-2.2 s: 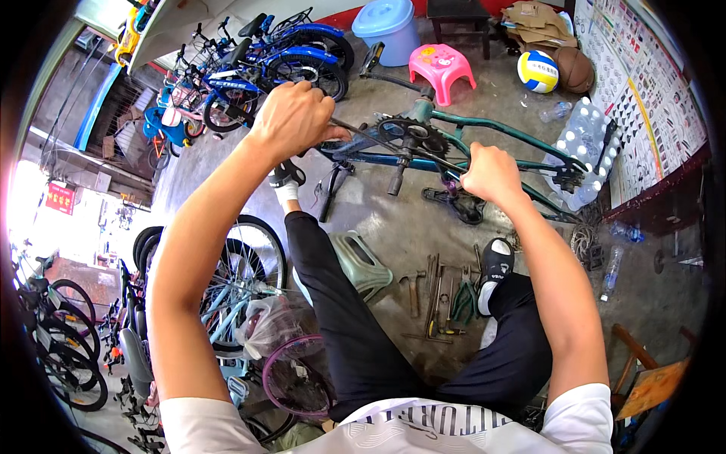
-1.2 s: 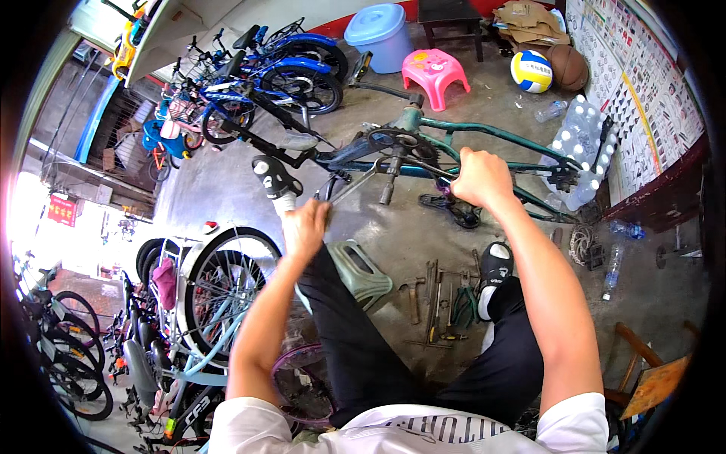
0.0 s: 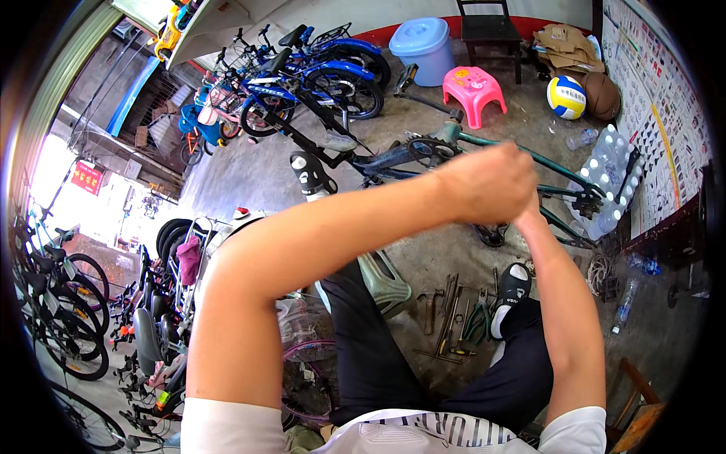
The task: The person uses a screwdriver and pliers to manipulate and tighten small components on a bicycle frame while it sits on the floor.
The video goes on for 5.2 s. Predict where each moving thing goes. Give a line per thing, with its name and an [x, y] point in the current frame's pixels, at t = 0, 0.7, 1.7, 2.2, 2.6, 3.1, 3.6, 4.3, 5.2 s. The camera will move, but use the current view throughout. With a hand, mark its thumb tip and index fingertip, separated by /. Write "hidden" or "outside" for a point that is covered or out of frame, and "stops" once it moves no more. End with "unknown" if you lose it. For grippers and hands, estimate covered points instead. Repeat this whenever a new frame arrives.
silver wrench: [395, 157] [381, 154] [372, 190] [392, 168] [489, 225] [437, 323] stops
left hand: [507, 198]/[510, 185] [366, 158]/[342, 148] [357, 212]/[351, 211] [364, 166]/[361, 165] [509, 235]/[519, 238] [436, 333]/[429, 336] [408, 181]/[419, 191] [420, 171]/[431, 189] [420, 170]/[429, 191]

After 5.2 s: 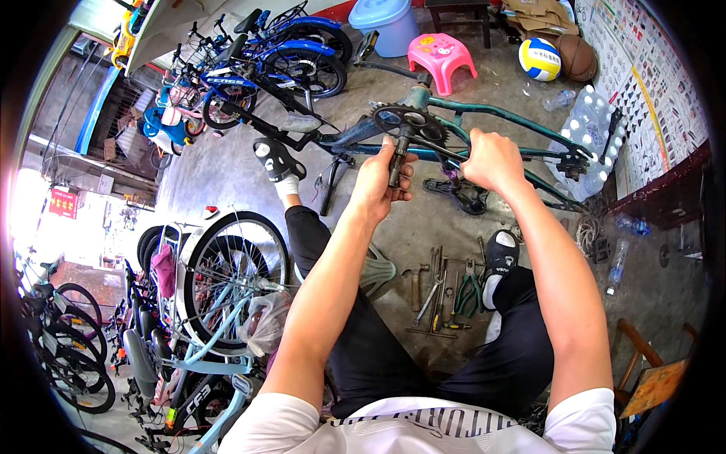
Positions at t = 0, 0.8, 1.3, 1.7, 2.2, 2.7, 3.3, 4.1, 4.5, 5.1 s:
dark metal crank puller: [398, 162] [398, 163] [398, 164] [398, 164] [399, 164] [396, 165] [398, 165] [409, 275] [396, 285] hidden
left hand: [396, 141]/[408, 163] [394, 140]/[411, 163] [396, 139]/[410, 160] [400, 140]/[409, 161] [397, 137]/[407, 160] [393, 142]/[407, 162] [392, 137]/[411, 160] [415, 265]/[415, 271] [409, 283]/[400, 283] [409, 129]/[414, 140]
right hand: [473, 164]/[480, 150] [473, 164]/[481, 150] [474, 163]/[481, 149] [473, 164]/[482, 150] [473, 163]/[481, 150] [472, 164]/[480, 151] [473, 163]/[482, 150] [471, 158]/[480, 142] [475, 164]/[488, 151] [475, 124]/[471, 136]

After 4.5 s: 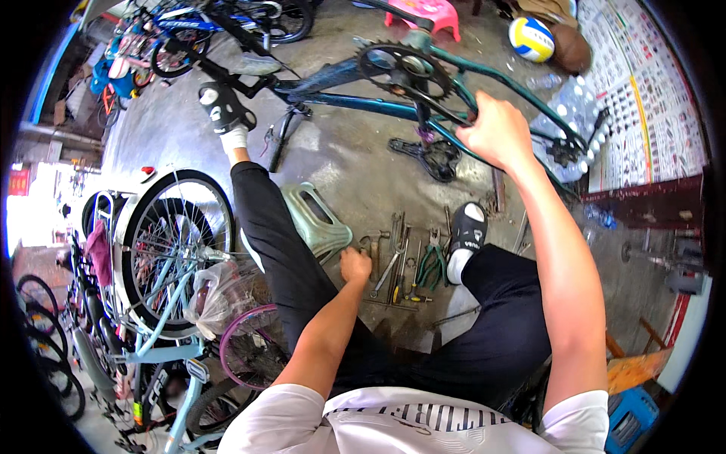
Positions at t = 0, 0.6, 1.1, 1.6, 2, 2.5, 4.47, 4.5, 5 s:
left hand: [365, 249]/[354, 249] [396, 77]/[396, 91] [382, 72]/[398, 83] [371, 86]/[374, 96] [386, 67]/[380, 77] [387, 70]/[377, 67] [279, 106]/[253, 97] [302, 76]/[266, 84] [371, 169]/[360, 158]
right hand: [465, 129]/[480, 117] [482, 85]/[465, 98] [487, 82]/[466, 95] [482, 86]/[466, 95] [465, 99]/[464, 100] [464, 114]/[468, 100] [461, 131]/[471, 116] [458, 131]/[467, 115] [467, 123]/[477, 109]

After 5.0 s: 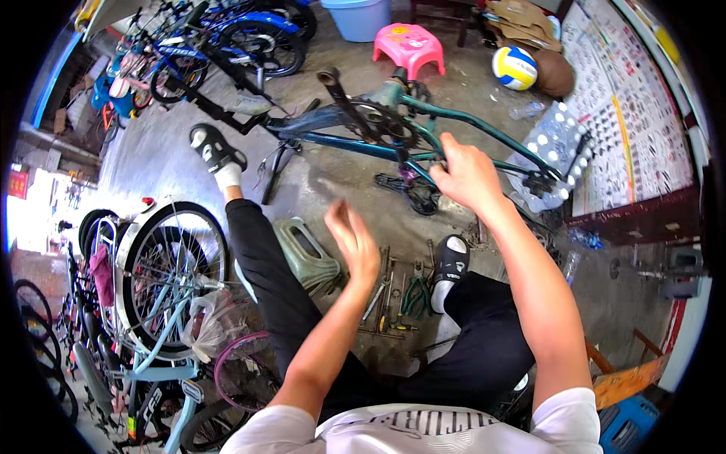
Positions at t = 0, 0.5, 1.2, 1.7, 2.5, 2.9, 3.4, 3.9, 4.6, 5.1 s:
teal bicycle frame with crankset: [402, 142] [393, 149] [396, 151] [389, 149] [427, 179] [432, 184] [399, 144] [395, 139] [395, 144] [389, 139]
yellow and black T-handle hex key: [403, 326] [403, 326] [403, 326] [403, 326] [403, 326] [403, 326] [404, 310] [355, 276] [323, 148] [336, 133]
pale green plastic stool: [302, 255] [302, 255] [302, 255] [280, 251] [283, 243] stops
left hand: [351, 212]/[342, 201] [395, 324]/[388, 318] [369, 284]/[357, 277] [313, 263]/[299, 260] [388, 314]/[384, 315] [402, 328]/[406, 325] [403, 324]/[401, 308] [373, 278]/[367, 272] [340, 143]/[328, 126] [352, 130]/[344, 112]
right hand: [438, 167]/[448, 153] [440, 154]/[455, 128] [582, 231]/[585, 223] [563, 199]/[563, 194] [555, 179]/[556, 169] [546, 200]/[547, 192] [502, 201]/[514, 194] [494, 189]/[509, 196] [491, 207]/[509, 207] [487, 219]/[506, 229]

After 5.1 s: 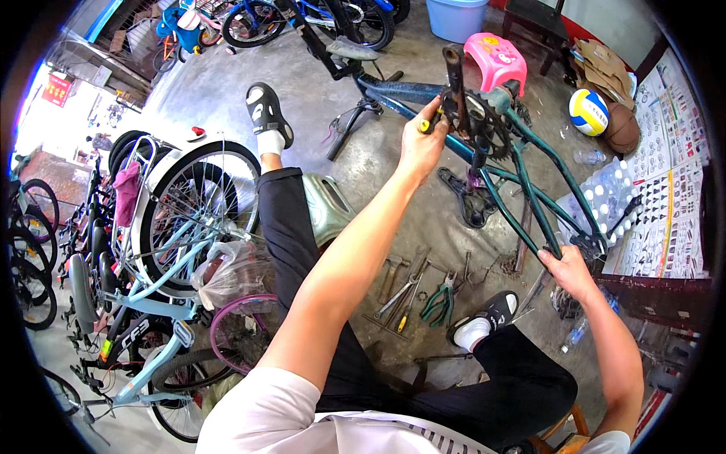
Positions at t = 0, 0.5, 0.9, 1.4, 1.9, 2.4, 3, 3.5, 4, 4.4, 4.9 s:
teal bicycle frame with crankset: [476, 145] [493, 146] [483, 147] [489, 144] [488, 145] [457, 138] [427, 169] [440, 187] stops
yellow and black T-handle hex key: [430, 121] [451, 100] [406, 289] [405, 287] [413, 292] [404, 287] [381, 283] [409, 378] [444, 347] [474, 326] [485, 319]
left hand: [446, 124]/[441, 104] [460, 112]/[456, 91] [416, 296]/[420, 286] [413, 292]/[415, 285] [418, 299]/[421, 290] [410, 292]/[412, 287] [394, 283]/[395, 276] [413, 379]/[431, 368] [448, 361]/[452, 349] [480, 337]/[475, 332] [487, 330]/[481, 319]
right hand: [540, 253]/[553, 269] [522, 254]/[529, 278] [510, 255]/[517, 279] [525, 251]/[534, 271] [538, 248]/[549, 263] [494, 254]/[508, 263] [440, 296]/[463, 297] [531, 322]/[533, 314] [523, 332]/[528, 322] [523, 334]/[529, 326] [517, 333]/[526, 325]

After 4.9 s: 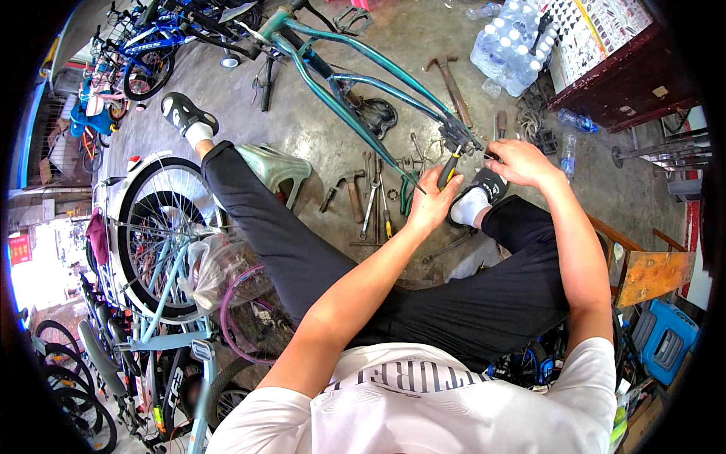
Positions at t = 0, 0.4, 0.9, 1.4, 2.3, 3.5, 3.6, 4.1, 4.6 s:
teal bicycle frame with crankset: [324, 73] [324, 73] [324, 73] [324, 73] [330, 83] [331, 91] [331, 92] [331, 89] [339, 85]
yellow and black T-handle hex key: [449, 169] [432, 165] [484, 187] [526, 92] [483, 126] [481, 127] [482, 126] [493, 118] [477, 140]
left hand: [459, 178]/[448, 174] [444, 170]/[435, 171] [496, 215]/[496, 191] [442, 94]/[448, 82] [400, 50]/[385, 50] [402, 60]/[384, 65] [401, 61]/[383, 66] [404, 59]/[386, 63] [410, 60]/[390, 65]
right hand: [490, 164]/[495, 155] [491, 167]/[499, 158] [495, 203]/[493, 175] [523, 88]/[523, 84] [486, 123]/[483, 126] [479, 118]/[477, 126] [479, 120]/[476, 124] [530, 177]/[514, 174] [501, 163]/[501, 155]

